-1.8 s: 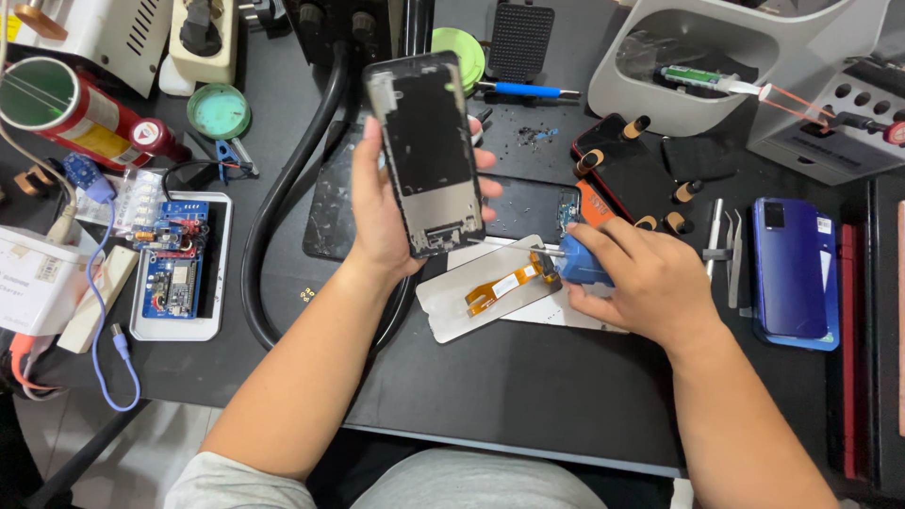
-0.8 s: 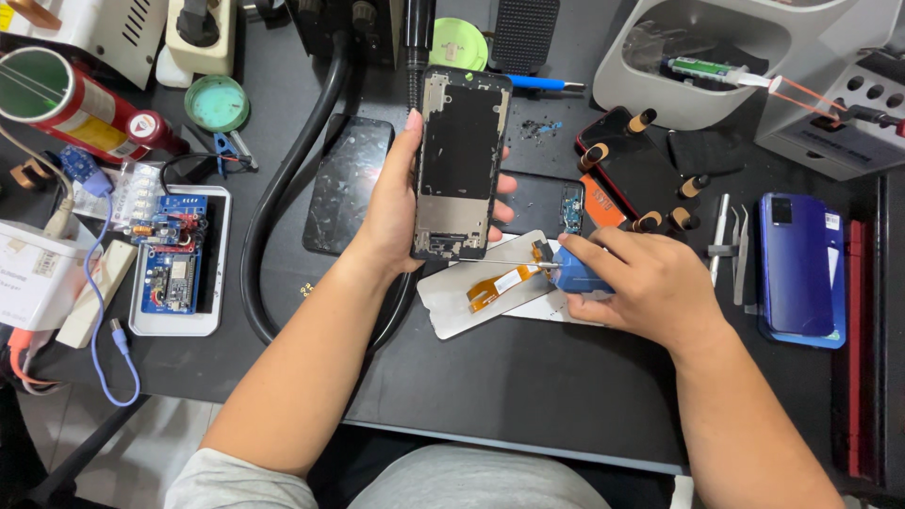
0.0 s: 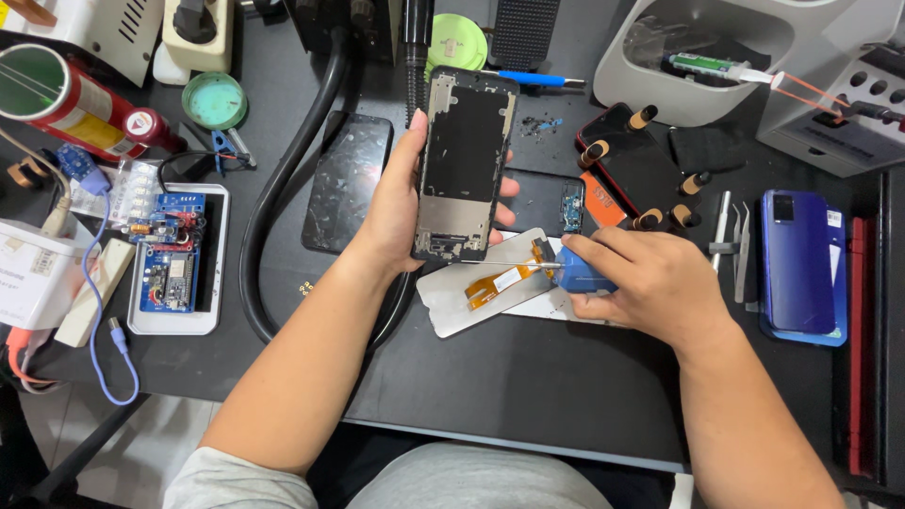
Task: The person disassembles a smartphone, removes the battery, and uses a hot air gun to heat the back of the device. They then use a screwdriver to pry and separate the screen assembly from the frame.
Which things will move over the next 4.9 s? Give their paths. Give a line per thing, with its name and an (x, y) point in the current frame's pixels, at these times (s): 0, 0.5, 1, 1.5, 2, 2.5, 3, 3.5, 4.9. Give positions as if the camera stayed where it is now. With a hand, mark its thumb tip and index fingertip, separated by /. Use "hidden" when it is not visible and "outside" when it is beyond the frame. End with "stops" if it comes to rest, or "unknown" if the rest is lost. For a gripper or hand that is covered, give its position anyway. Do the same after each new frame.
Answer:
black and silver smartphone frame: (464, 164) (466, 165) (459, 159) (429, 144) (435, 145) (438, 148) (419, 144) stops
blue rotary tool with thin metal rod: (584, 270) (587, 271) (574, 281) (597, 257) (596, 257) (592, 261) (590, 261) (583, 259) (557, 278)
left hand: (416, 113)/(507, 150) (418, 114)/(507, 152) (405, 108)/(504, 144) (363, 114)/(480, 117) (372, 115)/(483, 120) (373, 117)/(486, 123) (351, 127)/(471, 119) (351, 129)/(469, 118) (339, 138)/(460, 117)
right hand: (565, 298)/(570, 243) (565, 298)/(573, 243) (566, 302)/(559, 252) (579, 280)/(591, 222) (578, 282)/(589, 224) (574, 287)/(583, 232) (571, 283)/(584, 225) (566, 286)/(581, 226) (537, 296)/(548, 244)

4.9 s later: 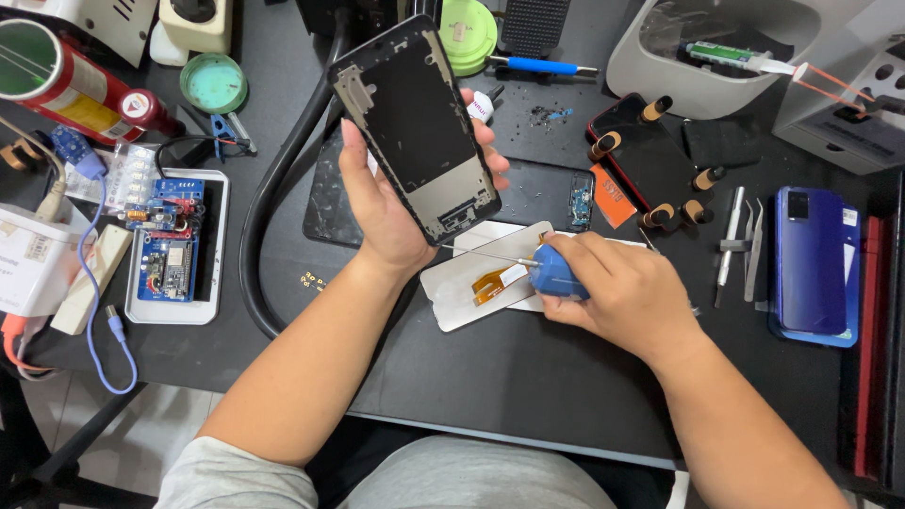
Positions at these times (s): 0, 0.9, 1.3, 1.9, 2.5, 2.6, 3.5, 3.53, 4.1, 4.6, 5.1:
black and silver smartphone frame: (416, 130) (403, 126) (400, 128) (370, 131) (375, 133) (377, 133) (415, 138) (416, 140) (414, 136) (429, 142) (438, 146)
blue rotary tool with thin metal rod: (561, 273) (572, 267) (562, 275) (531, 299) (526, 309) (526, 309) (563, 284) (568, 281) (608, 249) stops
left hand: (338, 121)/(465, 102) (322, 128)/(447, 90) (314, 133)/(440, 91) (289, 154)/(400, 92) (293, 157)/(404, 97) (297, 155)/(409, 96) (328, 125)/(478, 115) (329, 128)/(479, 115) (328, 121)/(467, 108) (361, 100)/(476, 108) (372, 96)/(484, 112)
right hand: (541, 291)/(554, 238) (552, 286)/(570, 232) (542, 296)/(556, 240) (514, 322)/(530, 263) (509, 332)/(523, 275) (509, 332)/(522, 275) (542, 304)/(562, 248) (544, 303)/(563, 246) (585, 268)/(606, 216) (599, 267)/(614, 217) (597, 270)/(608, 218)

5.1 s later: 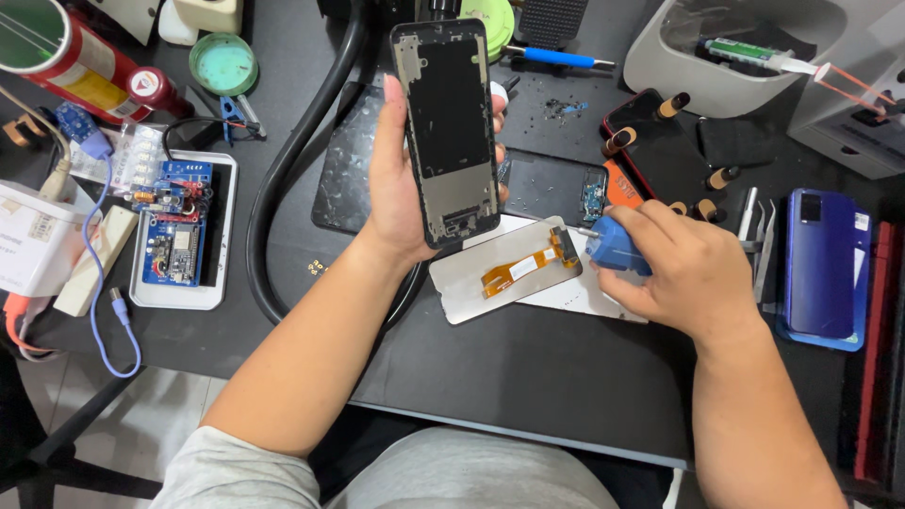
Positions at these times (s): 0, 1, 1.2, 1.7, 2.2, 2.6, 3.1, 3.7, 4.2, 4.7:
black and silver smartphone frame: (448, 133) (453, 136) (460, 140) (473, 146) (477, 147) (476, 147) (473, 146) (451, 137) (541, 235) (533, 266)
blue rotary tool with thin metal rod: (618, 246) (617, 251) (625, 248) (617, 252) (620, 254) (619, 258) (617, 264) (632, 255) (686, 241) (629, 233)
left hand: (382, 78)/(498, 99) (387, 82)/(505, 104) (392, 85)/(507, 108) (420, 89)/(513, 119) (423, 89)/(521, 128) (423, 86)/(523, 125) (418, 87)/(520, 125) (384, 84)/(506, 107) (577, 289)/(558, 198) (576, 290)/(562, 206)
right hand: (605, 265)/(618, 213) (603, 270)/(612, 219) (610, 267)/(620, 219) (603, 271)/(613, 220) (607, 271)/(616, 222) (607, 274)/(616, 228) (603, 283)/(610, 237) (605, 274)/(623, 220) (641, 245)/(690, 203) (599, 242)/(637, 200)

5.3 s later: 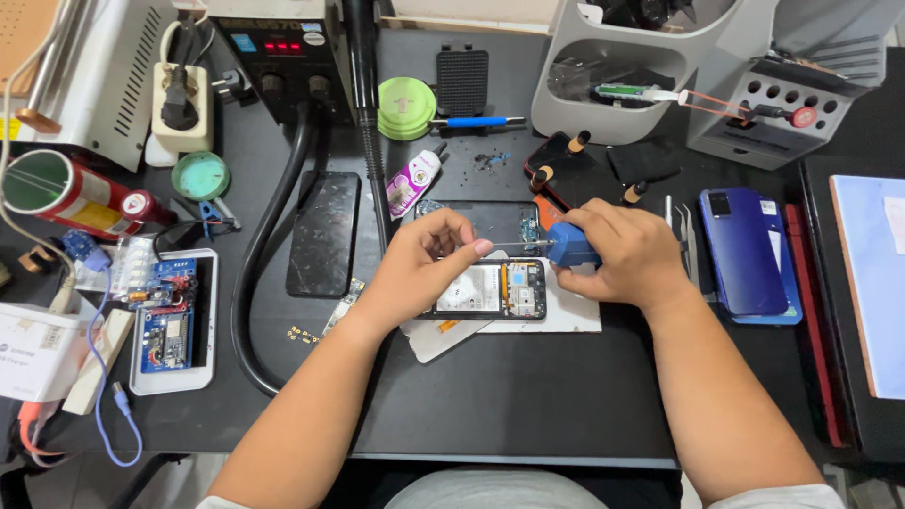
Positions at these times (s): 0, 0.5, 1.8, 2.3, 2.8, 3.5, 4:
blue rotary tool with thin metal rod: (571, 245) (584, 243) (584, 241) (591, 240) (613, 231) (609, 235) (613, 227)
left hand: (485, 248)/(471, 249) (484, 248)/(473, 257) (483, 247)/(476, 250) (485, 249)/(477, 254) (459, 227)/(462, 229) (492, 255)/(466, 202) (499, 327)/(506, 252)
right hand: (560, 261)/(568, 220) (577, 253)/(583, 217) (574, 256)/(583, 214) (584, 253)/(591, 215) (598, 243)/(611, 209) (594, 243)/(609, 211) (597, 229)/(618, 201)

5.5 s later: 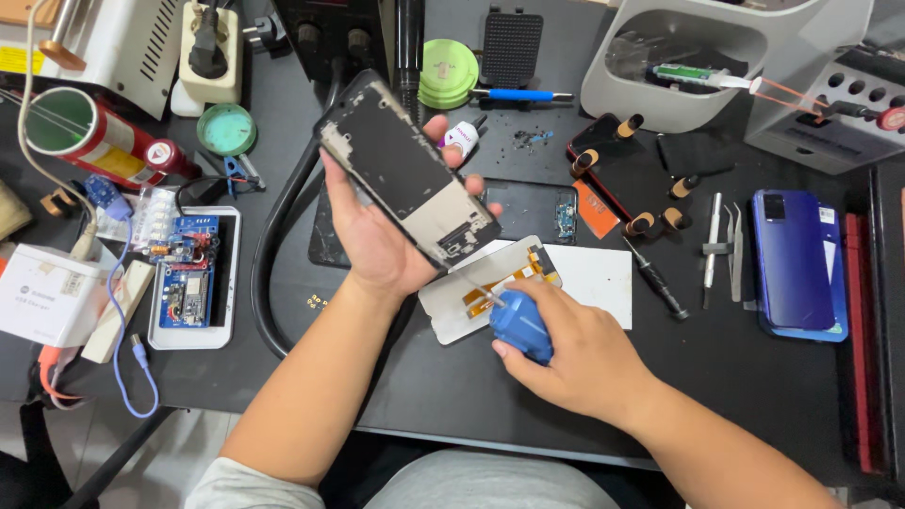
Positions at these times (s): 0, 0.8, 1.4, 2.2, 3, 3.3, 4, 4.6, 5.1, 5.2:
black and silver smartphone frame: (407, 170) (388, 165) (388, 166) (384, 169) (369, 167) (372, 167) (376, 172) (377, 171) stops
blue rotary tool with thin metal rod: (520, 325) (516, 325) (514, 325) (505, 332) (505, 333) (503, 333) (512, 331) (506, 335) stops
left hand: (323, 146)/(436, 115) (295, 153)/(410, 111) (293, 158)/(414, 109) (286, 172)/(403, 115) (276, 180)/(385, 112) (278, 179)/(386, 114) (282, 174)/(388, 117) (282, 174)/(391, 117) (290, 176)/(405, 130) (289, 178)/(406, 129)
right hand: (503, 348)/(513, 285) (499, 345)/(519, 293) (499, 343)/(519, 292) (490, 350)/(511, 295) (488, 354)/(512, 304) (486, 353)/(509, 304) (495, 352)/(516, 299) (488, 356)/(508, 306) stops

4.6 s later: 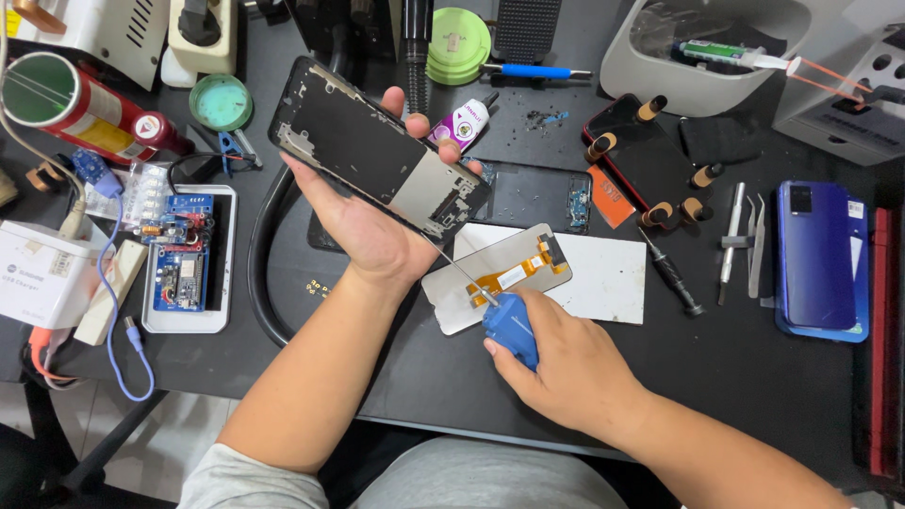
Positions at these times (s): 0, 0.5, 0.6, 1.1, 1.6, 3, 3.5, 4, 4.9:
black and silver smartphone frame: (379, 151) (389, 154) (386, 153) (398, 156) (435, 167) (515, 125) (512, 142) (513, 142) (523, 146)
blue rotary tool with thin metal rod: (511, 327) (510, 327) (510, 326) (506, 326) (568, 282) (670, 230) (640, 233) (619, 243) (620, 245)
left hand: (277, 152)/(395, 92) (286, 155)/(410, 107) (285, 156)/(412, 106) (294, 162)/(427, 112) (345, 136)/(487, 110) (474, 159)/(494, 130) (463, 149)/(493, 132) (468, 153)/(497, 125) (482, 165)/(505, 138)
right hand: (492, 348)/(514, 297) (491, 347)/(516, 296) (492, 347)/(516, 296) (489, 348)/(514, 294) (532, 297)/(556, 251) (647, 244)/(671, 184) (624, 247)/(639, 190) (603, 259)/(619, 203) (605, 262)/(621, 207)

